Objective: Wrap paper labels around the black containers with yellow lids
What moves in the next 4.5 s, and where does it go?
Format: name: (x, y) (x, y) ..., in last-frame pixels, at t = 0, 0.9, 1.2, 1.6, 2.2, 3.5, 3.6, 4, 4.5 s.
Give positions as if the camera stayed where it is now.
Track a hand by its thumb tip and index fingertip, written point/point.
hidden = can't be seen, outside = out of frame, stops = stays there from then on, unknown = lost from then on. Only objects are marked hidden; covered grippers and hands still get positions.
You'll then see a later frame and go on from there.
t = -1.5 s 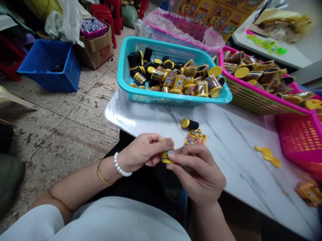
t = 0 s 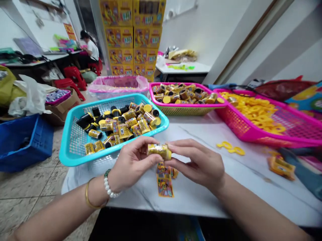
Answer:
labeled black container with yellow lid: (159, 151) (157, 154) (154, 155) (150, 154) (162, 124) hidden hidden hidden hidden
yellow printed paper label: (165, 188) (165, 188) (165, 188) (165, 188) (165, 188) (148, 185) (146, 192) (144, 200) (131, 201)
left hand: (166, 157)/(161, 148) (159, 149)/(155, 157) (155, 143)/(155, 160) (155, 140)/(156, 160) (155, 148)/(152, 160) (144, 198)/(144, 204) (139, 203)/(139, 207) (123, 218)/(129, 217) (125, 217)/(123, 215)
right hand: (165, 162)/(167, 151) (164, 162)/(160, 153) (159, 162)/(155, 155) (156, 160)/(152, 155) (163, 128)/(162, 127) (155, 191)/(151, 190) (150, 193)/(150, 207) (149, 204)/(153, 227) (134, 212)/(135, 226)

